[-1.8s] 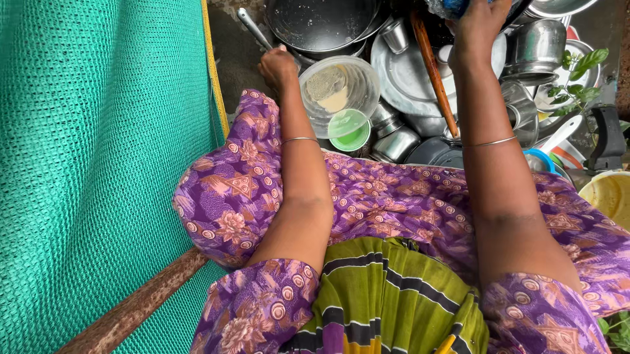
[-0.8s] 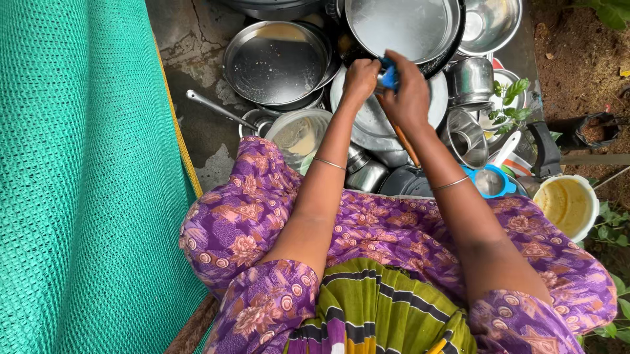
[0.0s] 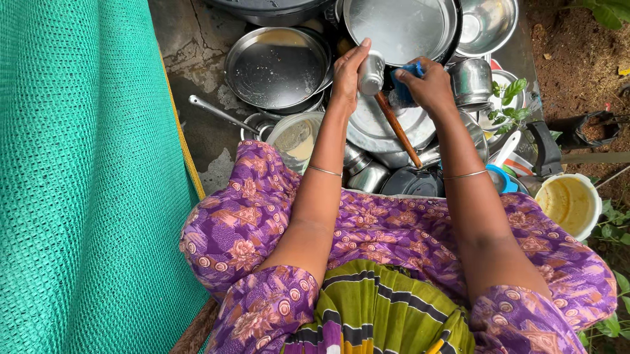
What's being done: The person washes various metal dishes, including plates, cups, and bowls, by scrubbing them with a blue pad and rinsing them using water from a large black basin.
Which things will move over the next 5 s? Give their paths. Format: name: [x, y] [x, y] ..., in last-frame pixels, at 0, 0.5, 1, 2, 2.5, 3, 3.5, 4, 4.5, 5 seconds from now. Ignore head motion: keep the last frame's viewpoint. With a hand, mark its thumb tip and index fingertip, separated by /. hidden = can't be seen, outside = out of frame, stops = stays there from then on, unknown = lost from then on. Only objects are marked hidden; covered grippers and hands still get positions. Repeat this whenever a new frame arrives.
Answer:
blue scrub pad with steel wool: [405, 83] [430, 68] [390, 104] [365, 72] [422, 50] [442, 55] [447, 80] [452, 77] [400, 97] [422, 85]
small steel tumbler: [371, 73] [402, 76] [382, 92] [292, 63] [280, 97] [267, 132] stops
small steel tumbler: [403, 101] [403, 101] [403, 101] [403, 101] [403, 101] [403, 99] [408, 112] [413, 123] [398, 91] [402, 83]
left hand: [369, 42]/[376, 51] [407, 60]/[394, 64] [387, 68]/[386, 84] [281, 47]/[282, 63] [268, 110]/[258, 113] [391, 88]/[395, 80] [408, 106]/[409, 97] [421, 121]/[413, 111] [394, 64]/[394, 78] [400, 57]/[398, 71]
right hand: [394, 78]/[402, 74] [412, 55]/[415, 67] [377, 91]/[394, 70] [355, 83]/[376, 49] [414, 56]/[431, 33] [444, 48]/[449, 31] [452, 73]/[453, 65] [464, 65]/[462, 58] [379, 89]/[386, 96] [401, 80]/[402, 77]

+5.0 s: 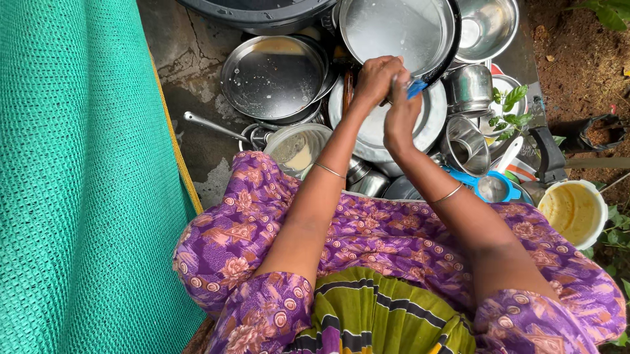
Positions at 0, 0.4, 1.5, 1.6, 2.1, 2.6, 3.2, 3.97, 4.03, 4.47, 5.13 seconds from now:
blue scrub pad with steel wool: [415, 88] [419, 73] [373, 106] [363, 107] [330, 117] [409, 90] [456, 112] [463, 114] [464, 114] [459, 112] [465, 104]
small steel tumbler: [396, 87] [385, 86] [284, 45] [229, 71] [270, 123] stops
clear plastic container: [298, 150] [298, 150] [298, 150] [298, 150] [295, 140] [345, 89] [405, 90] [428, 63] [429, 62] [429, 61] [470, 78]
white plastic mug: hidden hidden hidden hidden hidden hidden outside outside outside outside [413, 63]
left hand: [393, 60]/[392, 74] [388, 65]/[389, 77] [294, 60]/[291, 49] [249, 78]/[245, 72] [258, 121]/[256, 125] [252, 76]/[251, 82] outside outside outside outside [404, 71]/[417, 57]
right hand: [395, 83]/[396, 80] [405, 63]/[397, 81] [362, 88]/[368, 101] [353, 94]/[364, 103] [325, 124]/[328, 111] [395, 84]/[398, 82] [438, 113]/[450, 100] [448, 113]/[459, 97] [449, 113]/[459, 100] [445, 111]/[454, 102] [452, 97]/[461, 94]

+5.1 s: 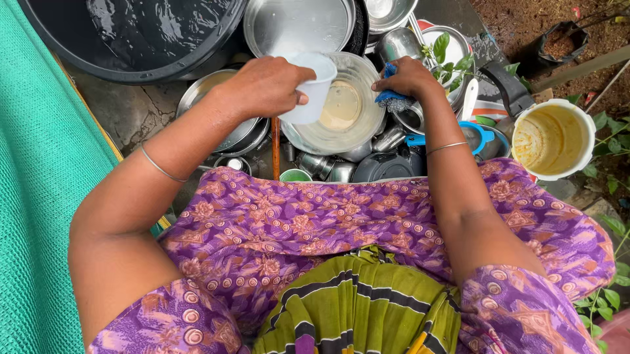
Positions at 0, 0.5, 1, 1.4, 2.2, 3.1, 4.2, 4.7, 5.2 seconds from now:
blue scrub pad with steel wool: [392, 90] [386, 100] [384, 103] [383, 106] [434, 74] [426, 59] [403, 84] [368, 24] hidden
clear plastic container: [340, 103] [347, 94] [343, 114] [336, 105] [379, 42] [366, 24] [318, 115] [303, 119] [301, 113]
white plastic mug: [308, 88] [326, 131] [327, 111] [308, 87] outside [133, 21] outside stops
steel bowl: [388, 10] [388, 10] [388, 10] [388, 10] [388, 10] [388, 10] [388, 10] [388, 10] outside
left hand: [302, 100]/[310, 81] [335, 124]/[342, 111] [355, 92]/[351, 77] [338, 59]/[329, 40] outside [156, 29]/[151, 25] [282, 87]/[270, 81] [317, 82]/[316, 80] [313, 81]/[313, 82]
right hand: [375, 90]/[385, 82] [375, 86]/[383, 71] [372, 91]/[381, 79] [372, 97]/[389, 93] [427, 54]/[420, 61] [411, 40]/[395, 53] [383, 80]/[409, 77] [364, 37]/[366, 14] [383, 35]/[386, 38]

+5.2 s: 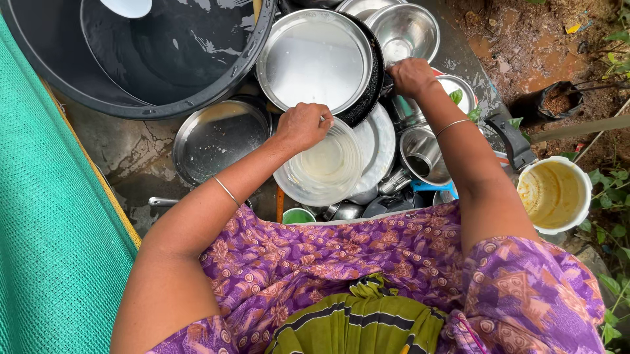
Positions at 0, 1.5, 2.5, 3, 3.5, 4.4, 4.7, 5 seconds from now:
blue scrub pad with steel wool: hidden [344, 168] [330, 163] [342, 149] [354, 137] [384, 110] [352, 117] [320, 125]
clear plastic container: [319, 160] [306, 181] stops
steel bowl: [402, 37] [373, 305] [354, 296] [344, 229] [338, 196] [344, 176] [350, 167] [235, 189]
left hand: [330, 124]/[329, 124] [298, 108]/[319, 87] [291, 107]/[331, 107] unknown
right hand: [397, 75]/[400, 78] [335, 187]/[331, 153] [328, 181]/[315, 146] unknown

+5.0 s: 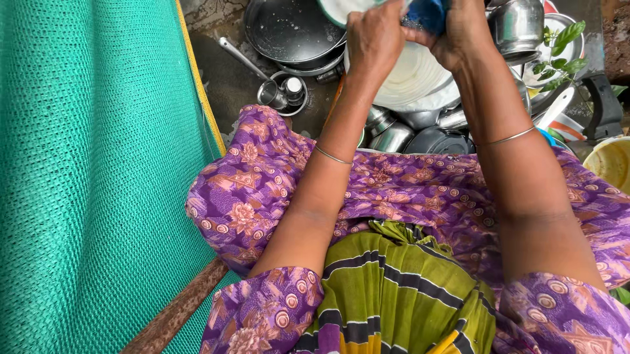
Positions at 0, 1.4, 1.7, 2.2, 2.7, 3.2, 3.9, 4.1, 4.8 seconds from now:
blue scrub pad with steel wool: [425, 14] [394, 20] [390, 21] [388, 22] [388, 43] hidden hidden hidden hidden
clear plastic container: [408, 71] [408, 71] [408, 71] [408, 71] [408, 71] [409, 47] [499, 33] [467, 28] outside
steel bowl: [354, 10] [219, 7] [217, 25] [234, 72] [242, 68] stops
wooden-handled masher: [338, 93] [338, 93] [338, 93] [338, 93] [339, 95] [353, 73] outside outside outside
left hand: [397, 19]/[404, 1] [239, 5]/outside [235, 34]/[229, 31] [237, 47]/[239, 52] [341, 86]/[331, 84] [360, 80]/[359, 84] [354, 34]/[350, 58] [366, 4]/[372, 30] [431, 3]/[432, 15]
right hand: outside [393, 1]/[390, 2] [388, 3]/[392, 7] [386, 2]/[387, 2] [385, 36]/[381, 21] [388, 113]/[403, 79] [442, 85]/[445, 76] [441, 78]/[440, 74] outside

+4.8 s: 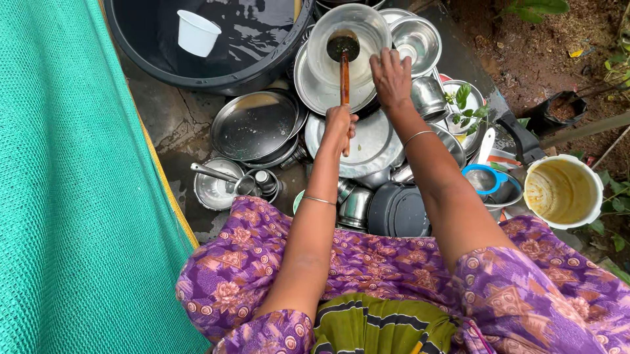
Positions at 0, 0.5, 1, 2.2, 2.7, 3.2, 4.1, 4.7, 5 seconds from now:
blue scrub pad with steel wool: hidden [404, 124] [360, 142] [336, 141] [329, 142] [337, 110] [311, 146] [325, 129] [329, 130]
clear plastic container: [348, 46] [323, 52] hidden hidden hidden hidden hidden hidden hidden
wooden-handled masher: [345, 84] [341, 42] hidden hidden hidden hidden hidden hidden hidden
small steel tumbler: hidden hidden [305, 167] [329, 133] [325, 134] [326, 130] [194, 178] [211, 183] [211, 183]
steel ladle: [215, 174] [215, 174] [215, 174] [215, 174] [215, 174] [215, 174] [183, 193] [206, 191] [206, 191]
left hand: [347, 103]/[352, 109] [350, 75]/[360, 78] [302, 171]/[300, 161] [315, 111]/[318, 121] [310, 122]/[314, 127] [312, 116]/[323, 132] [203, 170]/[200, 170] [297, 153]/[296, 146] [304, 156]/[303, 150]
right hand: [375, 72]/[373, 61] [418, 102]/[407, 111] [358, 134]/[357, 125] [323, 135]/[324, 135] [309, 153]/[315, 145] [332, 108]/[333, 110] [312, 140]/[310, 131] [326, 123]/[324, 115] [330, 124]/[328, 115]

